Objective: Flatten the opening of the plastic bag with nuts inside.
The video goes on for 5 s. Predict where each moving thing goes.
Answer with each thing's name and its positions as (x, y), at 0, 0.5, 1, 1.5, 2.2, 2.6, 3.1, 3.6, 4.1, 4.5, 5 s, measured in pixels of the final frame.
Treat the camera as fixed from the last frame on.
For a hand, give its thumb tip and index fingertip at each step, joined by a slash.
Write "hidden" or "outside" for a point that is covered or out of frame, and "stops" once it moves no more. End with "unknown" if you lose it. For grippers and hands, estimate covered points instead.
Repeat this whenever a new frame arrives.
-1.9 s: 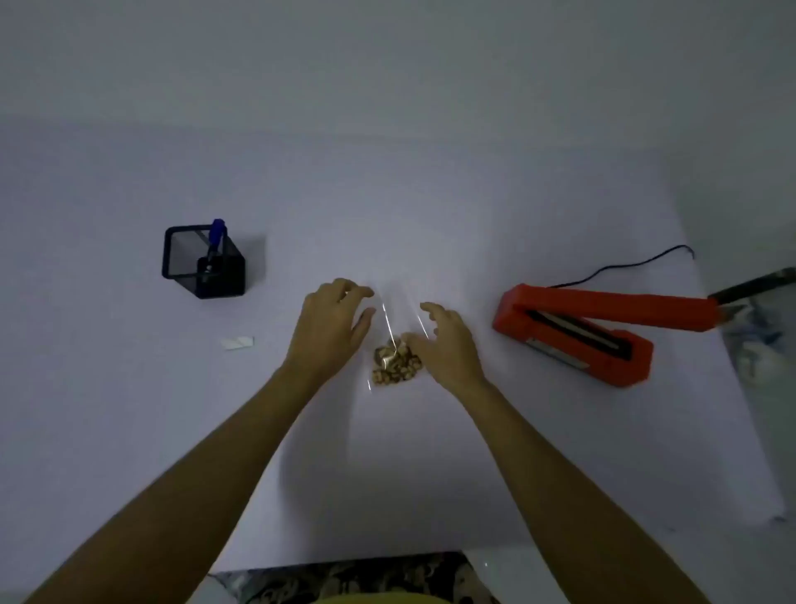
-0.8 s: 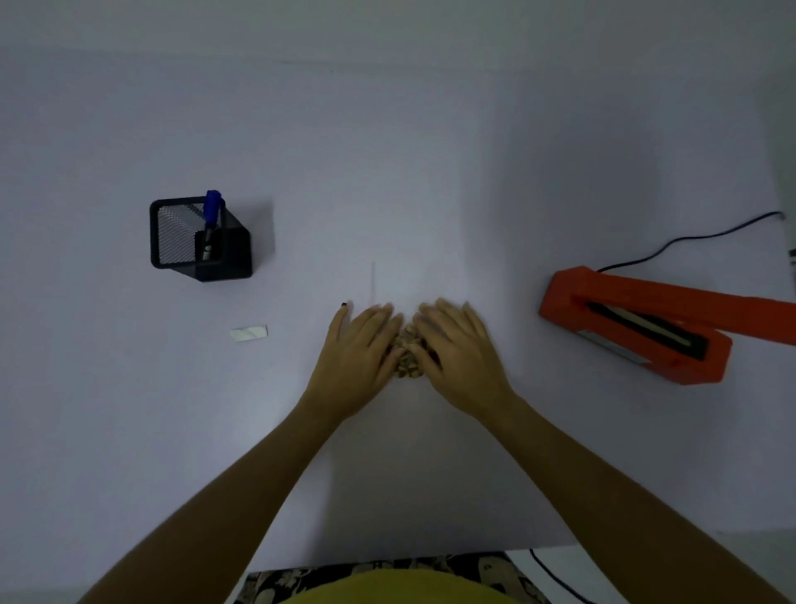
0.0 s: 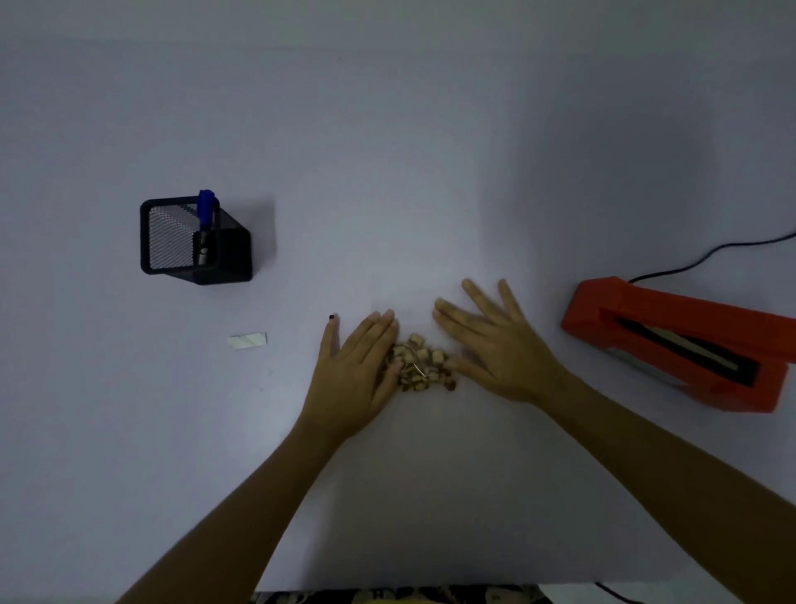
left hand: (395, 361)/(391, 325) (408, 362)/(403, 325) (410, 363)/(402, 326) (415, 359)/(406, 321) (415, 357)/(404, 318) (412, 356)/(402, 319) (412, 358)/(402, 319) (412, 357)/(402, 318) (414, 357)/(402, 319) (412, 357)/(400, 317) (409, 352)/(401, 318)
right hand: (448, 357)/(441, 311) (420, 349)/(413, 300) (415, 327)/(401, 278) (408, 321)/(388, 272) (462, 339)/(452, 294) (444, 353)/(432, 305) (446, 360)/(438, 310) (436, 347)/(425, 297) (409, 311)/(396, 266) (426, 309)/(454, 240) (449, 313)/(479, 276)

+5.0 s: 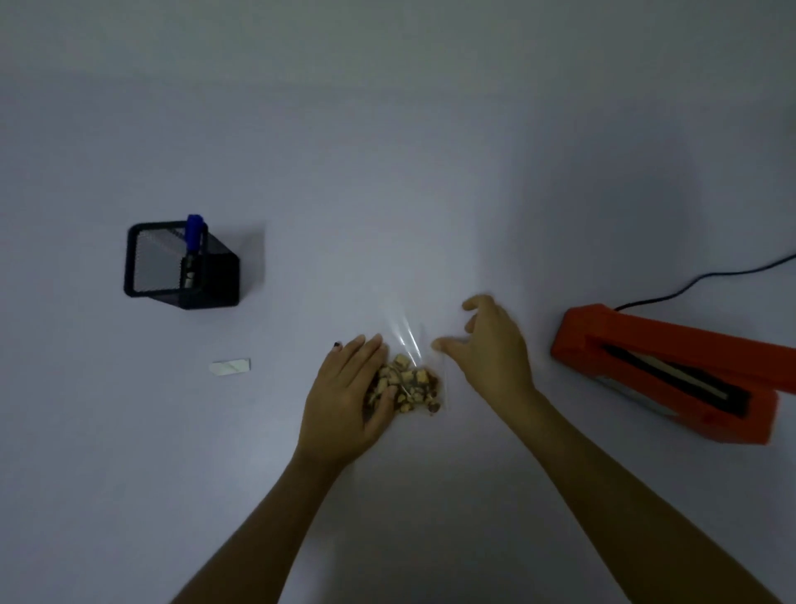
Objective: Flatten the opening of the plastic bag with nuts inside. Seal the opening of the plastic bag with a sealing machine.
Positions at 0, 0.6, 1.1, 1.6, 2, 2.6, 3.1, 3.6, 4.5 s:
clear plastic bag of nuts: (407, 365) (411, 353) (419, 349) (499, 438) (621, 513) (662, 452) (657, 440) stops
left hand: (392, 382)/(384, 347) (381, 318)/(368, 315) (386, 317)/(391, 321) (483, 404)/(490, 383) (603, 473)/(600, 486) (640, 400)/(641, 423) (658, 398)/(640, 407) (655, 392)/(645, 408) (658, 388)/(654, 404)
right hand: (432, 341)/(463, 305) (443, 326)/(456, 314) (434, 327)/(429, 314) (545, 411)/(545, 404) (684, 514)/(656, 503) (725, 437)/(696, 439) (717, 417)/(695, 420) (711, 418)/(688, 423) (729, 416)/(706, 429)

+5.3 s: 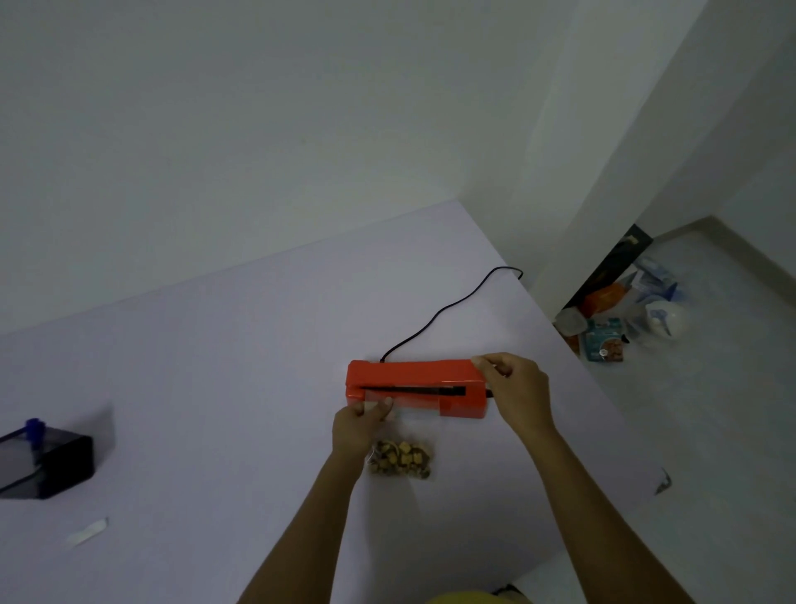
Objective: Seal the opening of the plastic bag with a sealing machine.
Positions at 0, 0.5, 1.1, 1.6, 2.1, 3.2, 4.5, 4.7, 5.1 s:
clear plastic bag of nuts: (403, 436) (401, 437) (401, 437) (400, 438) (399, 438) (399, 435) (399, 427) (406, 422) (406, 412)
red heat sealer: (417, 384) (416, 386) (416, 386) (416, 386) (416, 386) (405, 381) (409, 371) stops
left hand: (390, 401)/(387, 414) (388, 399)/(388, 409) (388, 399)/(383, 413) (387, 404)/(385, 413) (387, 404)/(385, 416) (387, 403)/(382, 416) (353, 390)/(357, 361) stops
right hand: (478, 356)/(479, 362) (478, 365)/(481, 378) (478, 368)/(493, 391) (477, 368)/(495, 392) (477, 369)/(500, 394) (417, 299)/(418, 319) (419, 409)/(418, 415) (423, 403)/(419, 411) (422, 393)/(415, 400)

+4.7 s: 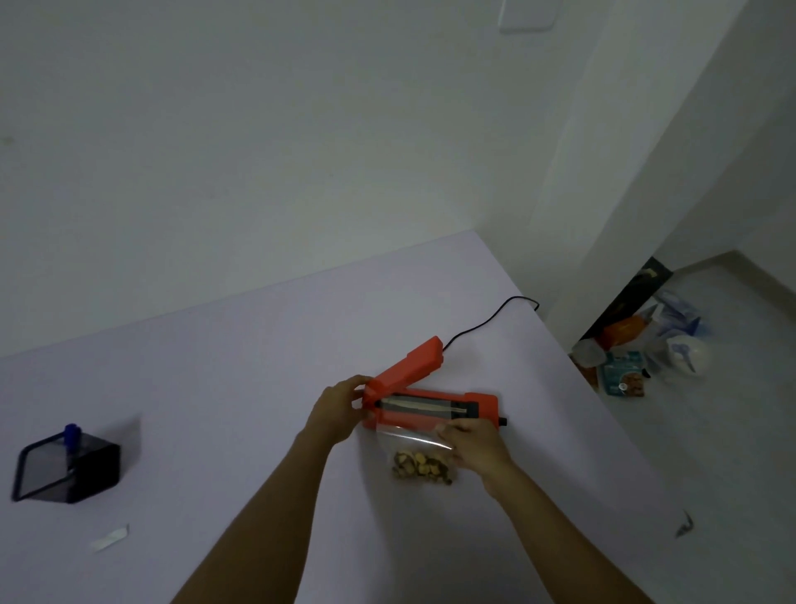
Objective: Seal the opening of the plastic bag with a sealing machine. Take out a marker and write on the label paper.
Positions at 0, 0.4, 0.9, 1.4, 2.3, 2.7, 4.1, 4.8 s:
clear plastic bag of nuts: (419, 446) (419, 435) (415, 434) (469, 434) (336, 479) (208, 530) (240, 492) (223, 517)
left hand: (371, 413)/(374, 384) (373, 412)/(376, 385) (373, 413)/(376, 384) (371, 412)/(375, 384) (313, 475)/(318, 475) (195, 504)/(202, 503) (221, 511)/(220, 489) (50, 502)/(24, 478)
right hand: (437, 427)/(433, 435) (436, 417)/(429, 424) (429, 417)/(422, 426) (478, 423)/(472, 422) (367, 454)/(358, 452) (246, 494)/(245, 485) (263, 466)/(275, 455) (61, 437)/(77, 408)

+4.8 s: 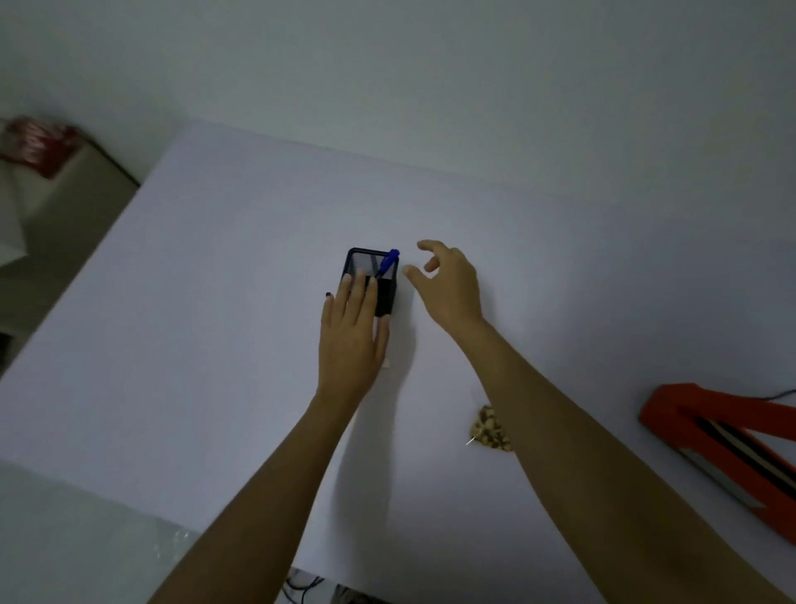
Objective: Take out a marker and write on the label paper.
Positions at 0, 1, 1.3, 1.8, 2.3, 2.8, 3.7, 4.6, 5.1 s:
blue marker: (384, 266) (361, 204) (372, 202) (595, 154) (401, 394) (394, 405) (394, 410) (417, 369) (409, 375)
small blue marker cap: hidden (299, 242) (238, 238) (101, 227) (304, 344) (303, 330) (301, 303) stops
small white label paper: (386, 364) (386, 364) (386, 364) (386, 364) (386, 364) (372, 360) (377, 362) (367, 358) (375, 366)
left hand: (382, 316)/(368, 281) (304, 242)/(308, 231) (271, 239)/(286, 258) (103, 183)/(127, 264) (320, 343)/(317, 345) (339, 356)/(337, 345) (369, 356)/(368, 354) (358, 354)/(361, 346) (363, 360)/(369, 359)
right hand: (408, 263)/(420, 242) (388, 157)/(395, 158) (269, 193)/(292, 241) (536, 96)/(528, 142) (382, 383)/(384, 372) (380, 403)/(377, 387) (385, 408)/(384, 392) (380, 361)/(396, 360) (389, 361)/(398, 357)

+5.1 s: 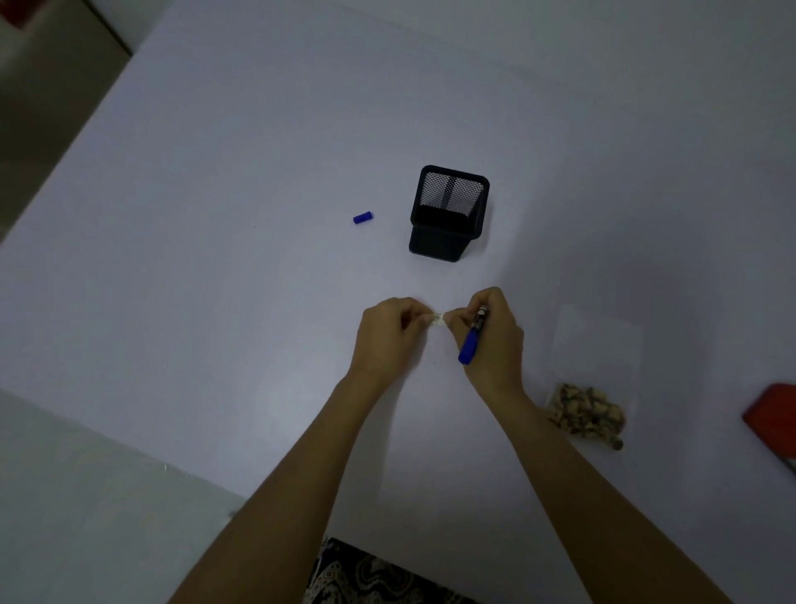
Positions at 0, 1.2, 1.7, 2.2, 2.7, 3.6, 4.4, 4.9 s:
blue marker: (474, 334) (461, 352) stops
left hand: (423, 310)/(429, 310) (419, 350)/(426, 329) stops
right hand: (456, 315)/(470, 312) (438, 305)/(434, 300) (431, 322)/(435, 329) (430, 319)/(437, 318) (434, 318)/(442, 327) (431, 311)/(441, 317) (433, 314)/(438, 318) (433, 313)/(438, 323)

